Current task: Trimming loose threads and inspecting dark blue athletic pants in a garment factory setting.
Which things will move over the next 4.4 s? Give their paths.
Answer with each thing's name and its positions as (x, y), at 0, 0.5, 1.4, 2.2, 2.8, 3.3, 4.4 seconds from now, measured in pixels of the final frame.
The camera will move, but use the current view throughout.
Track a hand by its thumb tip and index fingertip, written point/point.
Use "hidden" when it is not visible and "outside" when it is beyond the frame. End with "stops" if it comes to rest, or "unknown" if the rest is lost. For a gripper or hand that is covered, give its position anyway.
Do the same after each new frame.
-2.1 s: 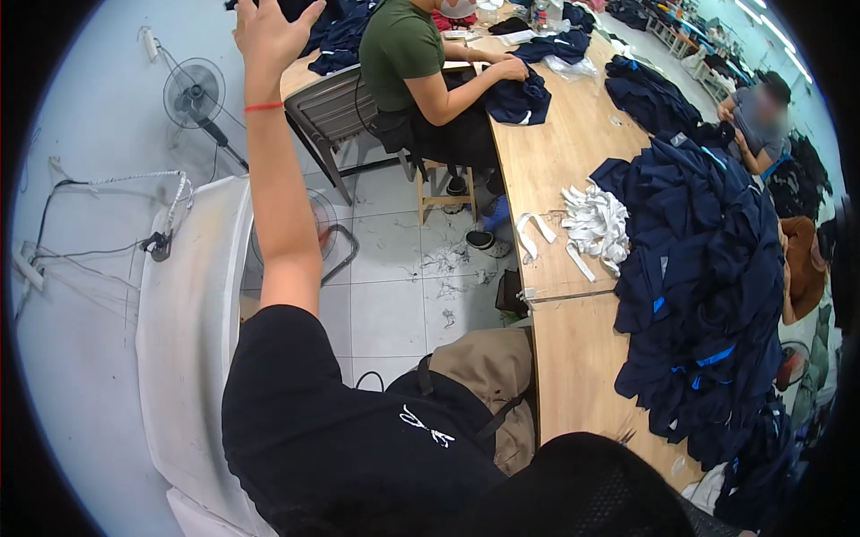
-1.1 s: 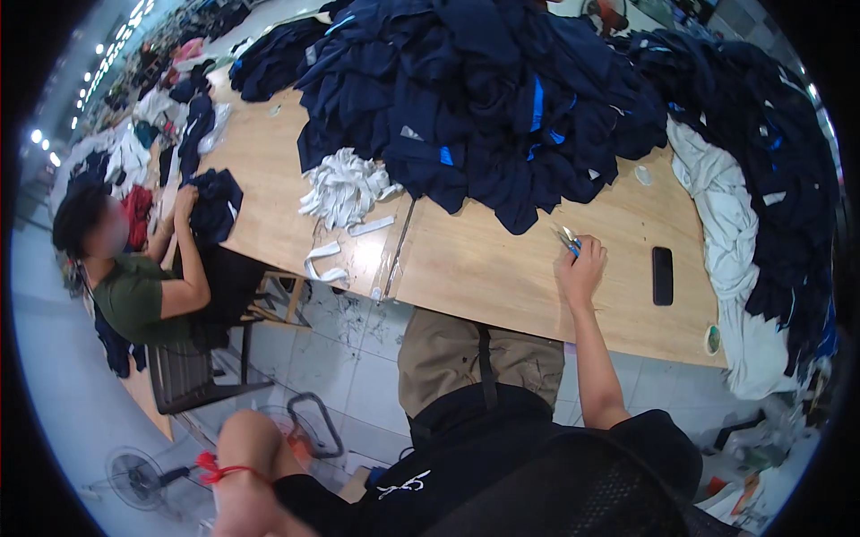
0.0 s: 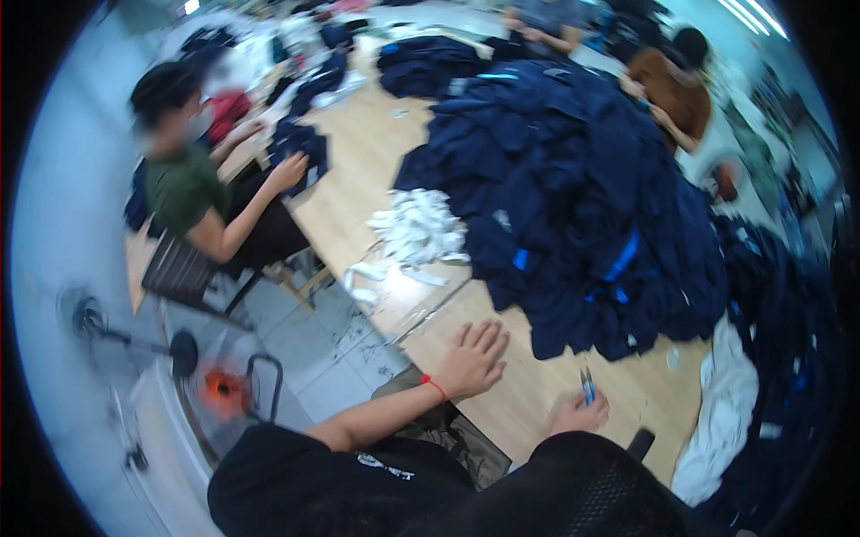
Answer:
blue-handled thread snips: (587, 387) (594, 384) (613, 400) (569, 397) (587, 399) (575, 403) (591, 426)
dark blue athletic shorts: hidden hidden hidden hidden hidden (606, 228) (508, 404)
left hand: (503, 363)/(506, 333) (506, 363)/(510, 333) (511, 366)/(516, 337) (506, 362)/(512, 334) (506, 361)/(512, 332) (611, 244)/(612, 227) (479, 405)/(491, 379)
right hand: (585, 396)/(597, 392) (596, 391)/(603, 388) (604, 395)/(614, 395) (576, 395)/(582, 398) (583, 394)/(585, 397) (586, 399)/(585, 403) (604, 425)/(603, 425)

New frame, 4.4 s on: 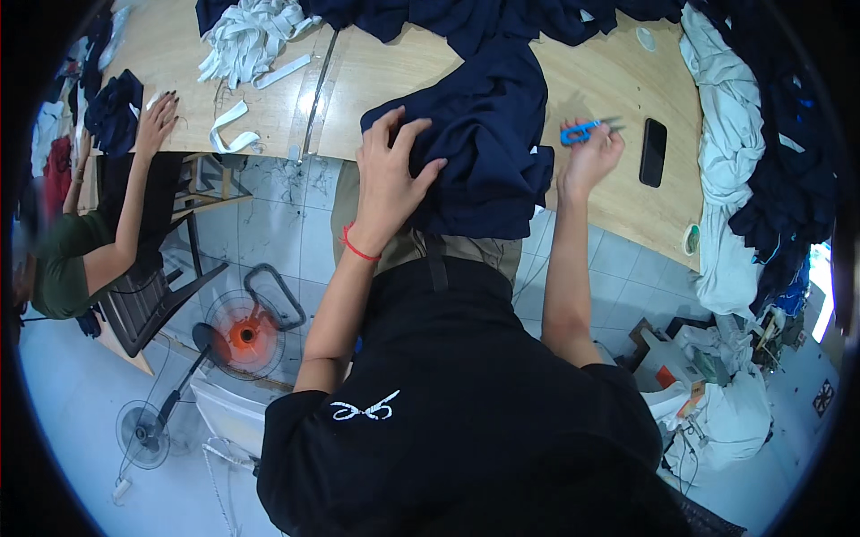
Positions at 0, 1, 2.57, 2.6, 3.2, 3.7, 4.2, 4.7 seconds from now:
blue-handled thread snips: (589, 130) (546, 148) (592, 193) (592, 194) (600, 179) (585, 173) (527, 178) (528, 181)
dark blue athletic shorts: (470, 141) (454, 138) (463, 143) (465, 146) (466, 130) (477, 138) (450, 134) (451, 129)
left hand: (437, 161)/(427, 123) (439, 131)/(425, 113) (302, 141)/(359, 97) (302, 142)/(359, 99) (534, 168)/(537, 147) (422, 86)/(427, 71) (475, 138)/(475, 113) (483, 152)/(488, 130)
right hand: (603, 125)/(602, 126) (518, 139)/(522, 136) (591, 165)/(584, 143) (592, 164)/(585, 142) (563, 171)/(554, 159) (577, 151)/(565, 148) (495, 174)/(523, 150) (496, 177)/(524, 161)

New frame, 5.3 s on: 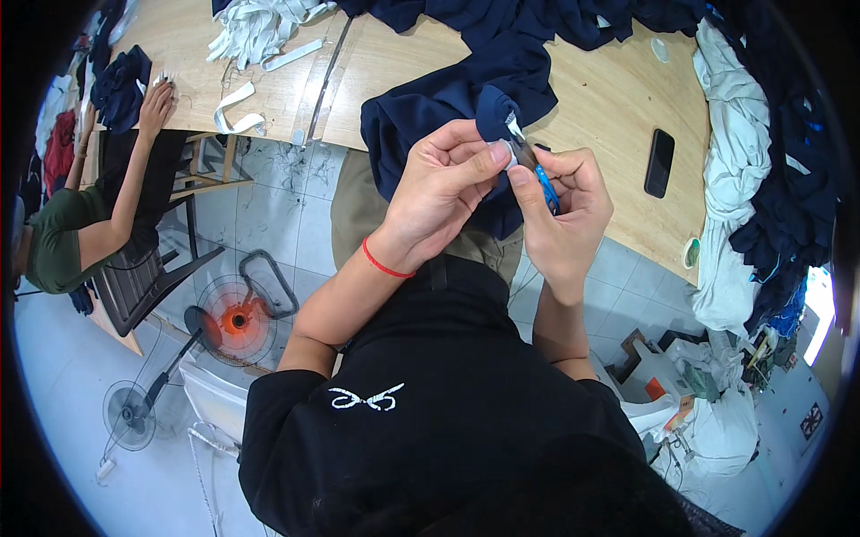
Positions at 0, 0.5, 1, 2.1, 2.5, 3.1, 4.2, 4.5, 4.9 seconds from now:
blue-handled thread snips: (539, 177) (537, 171) (535, 170) (537, 157) (587, 179) (625, 168) (619, 175) (634, 185) (626, 183)
dark blue athletic shorts: (460, 121) (460, 121) hidden (459, 119) (457, 136) (482, 122) (464, 137) (456, 142) (459, 131)
right hand: (513, 168)/(535, 159) (517, 169)/(532, 164) (518, 170)/(529, 165) (532, 167)/(541, 155) (562, 167)/(573, 161) (610, 154)/(614, 152) (614, 170)/(606, 152) (629, 177)/(619, 158) (620, 171)/(618, 158)

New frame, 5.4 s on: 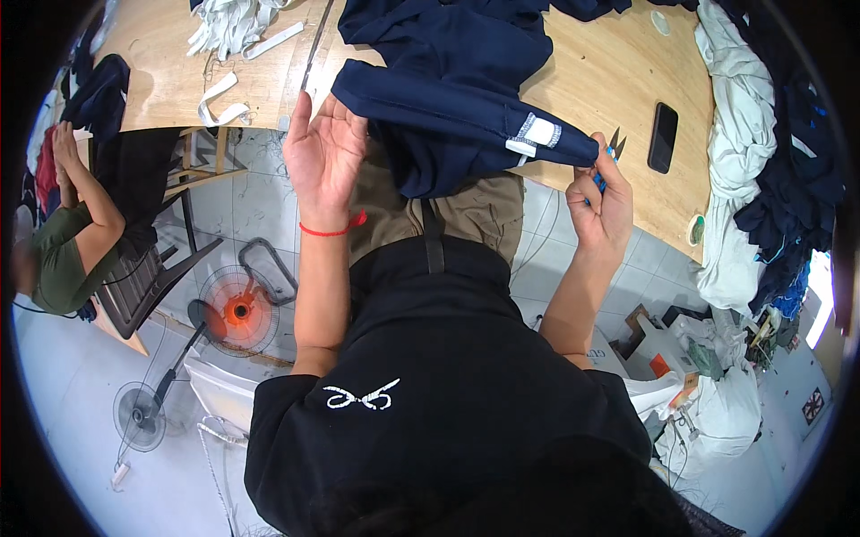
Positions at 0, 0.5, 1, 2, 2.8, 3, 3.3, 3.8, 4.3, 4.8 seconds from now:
blue-handled thread snips: (609, 156) (634, 155) (626, 152) (589, 176) (535, 166) (568, 126) (551, 170) (676, 181) (653, 129) (612, 133)
dark blue athletic shorts: (457, 105) (455, 116) (480, 116) (459, 93) (458, 79) (459, 83) (452, 87) (501, 107) (478, 103) (496, 92)
left hand: (296, 96)/(346, 68) (313, 107)/(326, 120) (469, 145)/(493, 102) (480, 133)/(487, 123) (488, 137)/(480, 95) (470, 139)/(462, 94) (495, 193)/(513, 144) (434, 82)/(428, 77) (266, 54)/(275, 21) unknown
right hand: (600, 148)/(598, 135) (618, 154)/(618, 147) (598, 151)/(601, 139) (567, 144)/(562, 143) (508, 157)/(531, 157) (547, 137)/(568, 122) (516, 168)/(523, 140) (664, 159)/(669, 151) (644, 110)/(639, 107) (603, 118)/(604, 111)

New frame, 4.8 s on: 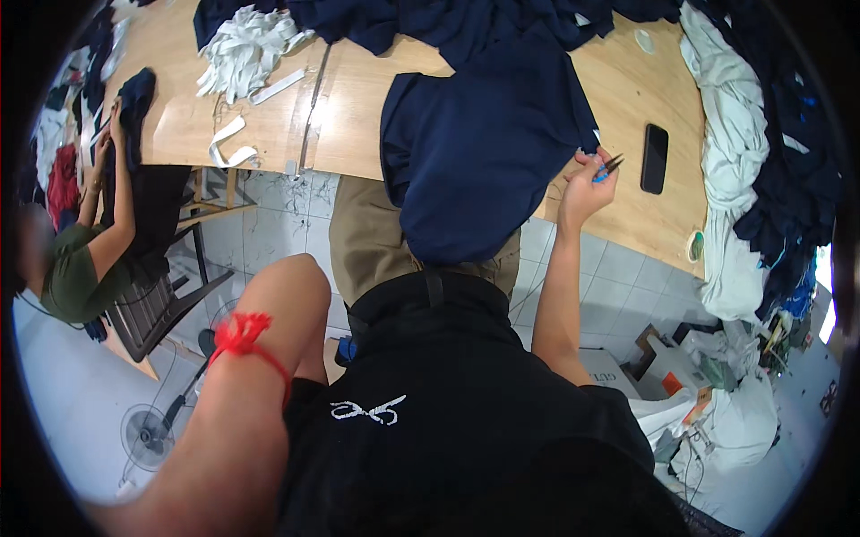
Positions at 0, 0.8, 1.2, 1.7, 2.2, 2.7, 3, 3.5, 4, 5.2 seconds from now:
blue-handled thread snips: (606, 169) (570, 202) (698, 186) (610, 208) (603, 186) (661, 183) (679, 201) (672, 225) (682, 218) (619, 185)
dark blue athletic shorts: (484, 148) (484, 156) (483, 152) (452, 114) (460, 130) (427, 168) (432, 180) (429, 170) (439, 161) (444, 155)
left hand: outside (401, 175)/(396, 138) (244, 97)/(252, 86) (439, 191)/(413, 152) (401, 163)/(398, 144) (289, 159)/(300, 150) (272, 183)/(290, 175) (349, 194)/(357, 166) (305, 161)/(320, 132) (460, 199)/(468, 196)
right hand: (597, 156)/(598, 149) (550, 183)/(557, 176) (683, 144)/(681, 138) (590, 194)/(599, 189) (599, 168)/(602, 169) (647, 178)/(644, 162) (668, 195)/(668, 180) (648, 229)/(661, 187) (656, 194)/(666, 184) (585, 168)/(603, 157)

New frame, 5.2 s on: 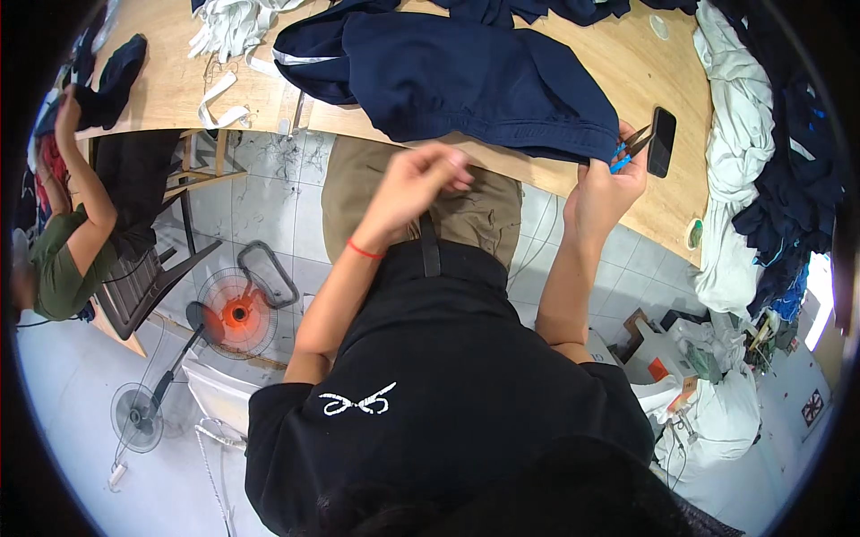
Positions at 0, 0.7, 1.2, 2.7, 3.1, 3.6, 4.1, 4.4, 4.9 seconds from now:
blue-handled thread snips: (628, 152) (584, 174) (564, 184) (534, 165) (532, 164) (531, 164) (523, 184) (574, 184) (532, 170)
dark blue athletic shorts: (464, 81) (452, 85) (442, 89) stops
left hand: (458, 161)/(465, 158) (400, 98)/(418, 101) (448, 122)/(441, 110) (459, 132)/(424, 143) (464, 133)/(427, 143) (466, 133)/(429, 146) (470, 128)/(437, 139) (457, 124)/(437, 126) (458, 129)/(434, 120)
right hand: (592, 132)/(611, 123) (564, 160)/(582, 145) (526, 153)/(547, 140) (497, 157)/(536, 143) (497, 157)/(533, 143) (497, 157)/(531, 145) (483, 144)/(509, 128) (554, 138)/(560, 147) (496, 163)/(532, 153)

